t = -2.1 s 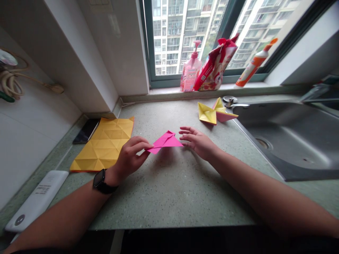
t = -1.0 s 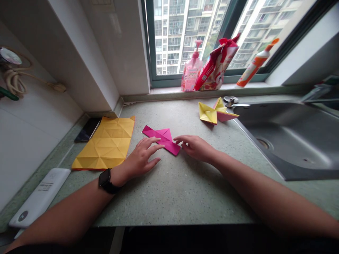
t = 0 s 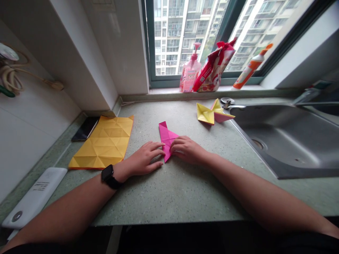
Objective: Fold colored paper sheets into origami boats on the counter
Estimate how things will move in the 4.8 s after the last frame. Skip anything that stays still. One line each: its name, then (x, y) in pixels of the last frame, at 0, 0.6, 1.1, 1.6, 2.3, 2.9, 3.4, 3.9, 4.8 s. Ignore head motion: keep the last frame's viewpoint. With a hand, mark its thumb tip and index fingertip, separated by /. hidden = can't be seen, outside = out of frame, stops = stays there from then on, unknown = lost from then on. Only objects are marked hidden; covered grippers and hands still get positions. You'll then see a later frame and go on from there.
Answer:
left hand: (163, 165)/(166, 159) (162, 165)/(169, 161) (162, 167)/(170, 158) (162, 169)/(168, 162) (160, 169)/(164, 167) (161, 170)/(166, 165) (164, 169)/(170, 159) (158, 160)/(160, 157) (149, 153)/(154, 151)
right hand: (172, 153)/(170, 155) (170, 154)/(169, 155) (169, 153)/(169, 155) (170, 152)/(168, 152) (169, 152)/(167, 151) (178, 147)/(170, 150) (180, 147)/(171, 149) (175, 154)/(164, 148) (184, 136)/(181, 136)

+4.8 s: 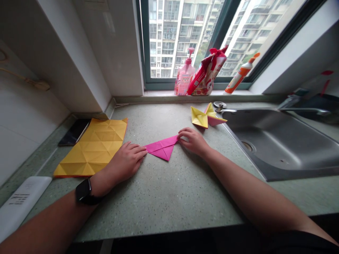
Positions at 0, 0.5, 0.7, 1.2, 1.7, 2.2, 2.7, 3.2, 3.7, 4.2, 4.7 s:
pink origami paper: (164, 148) (154, 149) (153, 149) (152, 149) (152, 148) (151, 148) (151, 147) (151, 148) (152, 149) (152, 152) (157, 152)
left hand: (143, 158)/(149, 155) (150, 165)/(157, 152) (154, 169)/(162, 158) (157, 171)/(164, 162) (159, 172)/(166, 161) (159, 173)/(166, 161) (161, 172)/(167, 160) (160, 173)/(165, 163) (157, 172)/(161, 165) (146, 163)/(142, 157) (149, 162)/(147, 161)
right hand: (179, 140)/(176, 140) (171, 151)/(167, 155) (170, 153)/(167, 155) (167, 153)/(167, 155) (168, 151)/(168, 153) (167, 155)/(164, 150) (166, 157)/(164, 148) (168, 158)/(164, 147) (171, 157)/(166, 146) (172, 156)/(165, 147) (168, 153)/(161, 148)

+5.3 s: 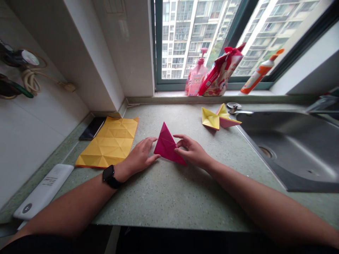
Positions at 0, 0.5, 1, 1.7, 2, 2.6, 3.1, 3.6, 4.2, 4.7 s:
pink origami paper: (167, 146) (166, 147) (169, 151) (167, 152) (165, 147) (163, 143) (166, 145) (168, 154) (171, 145) (169, 148)
left hand: (160, 156)/(159, 142) (161, 156)/(160, 138) (158, 155)/(159, 153) (162, 162)/(164, 157) (166, 167)/(168, 155) (163, 156)/(166, 149) (163, 158)/(167, 155) (162, 163)/(163, 161) (160, 155)/(164, 138) (163, 165)/(172, 151)
right hand: (174, 150)/(171, 139) (173, 158)/(166, 154) (173, 184)/(163, 156) (175, 188)/(162, 153) (175, 157)/(172, 158) (173, 158)/(178, 130) (174, 163)/(174, 131) (174, 157)/(173, 151) (177, 150)/(170, 150) (172, 162)/(166, 154)

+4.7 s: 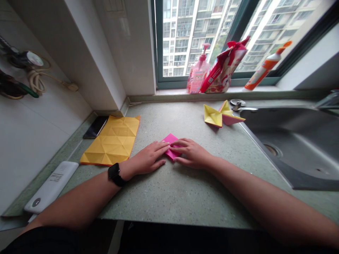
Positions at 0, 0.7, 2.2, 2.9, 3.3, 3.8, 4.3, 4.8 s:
pink origami paper: (171, 146) (170, 146) (168, 151) (171, 147) (172, 149) (175, 154) stops
left hand: (165, 163)/(173, 149) (170, 173)/(178, 159) (172, 184)/(181, 157) (173, 184)/(178, 160) (169, 189)/(181, 165) (169, 169)/(170, 148) (169, 164)/(176, 155) (164, 155)/(170, 153)
right hand: (173, 159)/(168, 152) (176, 147)/(169, 140) (152, 143)/(151, 130) (162, 124)/(165, 117) (169, 135)/(169, 126) (170, 141)/(172, 131) (171, 141)/(171, 132) (181, 132)/(173, 135)

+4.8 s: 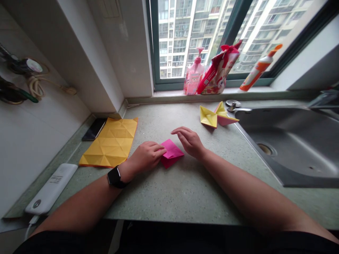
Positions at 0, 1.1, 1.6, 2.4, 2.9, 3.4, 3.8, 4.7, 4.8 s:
left hand: (161, 156)/(167, 154) (159, 151)/(160, 152) (159, 148)/(160, 150) (158, 150)/(162, 148) (160, 152)/(165, 149) (159, 158)/(163, 154) (151, 155)/(149, 159) (163, 162)/(165, 153) (163, 162)/(164, 153)
right hand: (177, 134)/(169, 136) (169, 148)/(172, 153) (169, 147)/(173, 152) (169, 144)/(166, 142) (169, 147)/(162, 146) (167, 148)/(162, 145) (167, 147)/(162, 146) (165, 150)/(163, 145) (166, 150)/(163, 145)

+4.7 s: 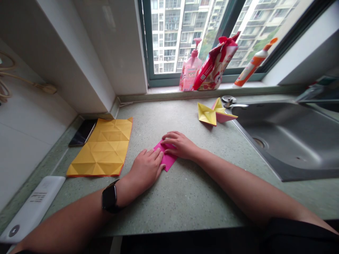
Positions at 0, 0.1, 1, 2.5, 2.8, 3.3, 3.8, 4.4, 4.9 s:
pink origami paper: (166, 155) (166, 155) (165, 154) (168, 154) (169, 153) (170, 155) (172, 148) (170, 136) (170, 140)
left hand: (163, 165)/(164, 155) (163, 165)/(164, 155) (157, 164)/(153, 160) (159, 163)/(155, 161) (159, 162)/(155, 160) (160, 161)/(163, 152) (159, 158)/(168, 153) (159, 157)/(166, 143) (160, 154)/(154, 145)
right hand: (164, 151)/(161, 147) (165, 152)/(162, 146) (174, 153)/(166, 140) (173, 138)/(171, 133) (174, 138)/(171, 133) (171, 141)/(167, 135) (174, 129)/(171, 134) (176, 140)/(171, 130) (173, 139)/(172, 136)

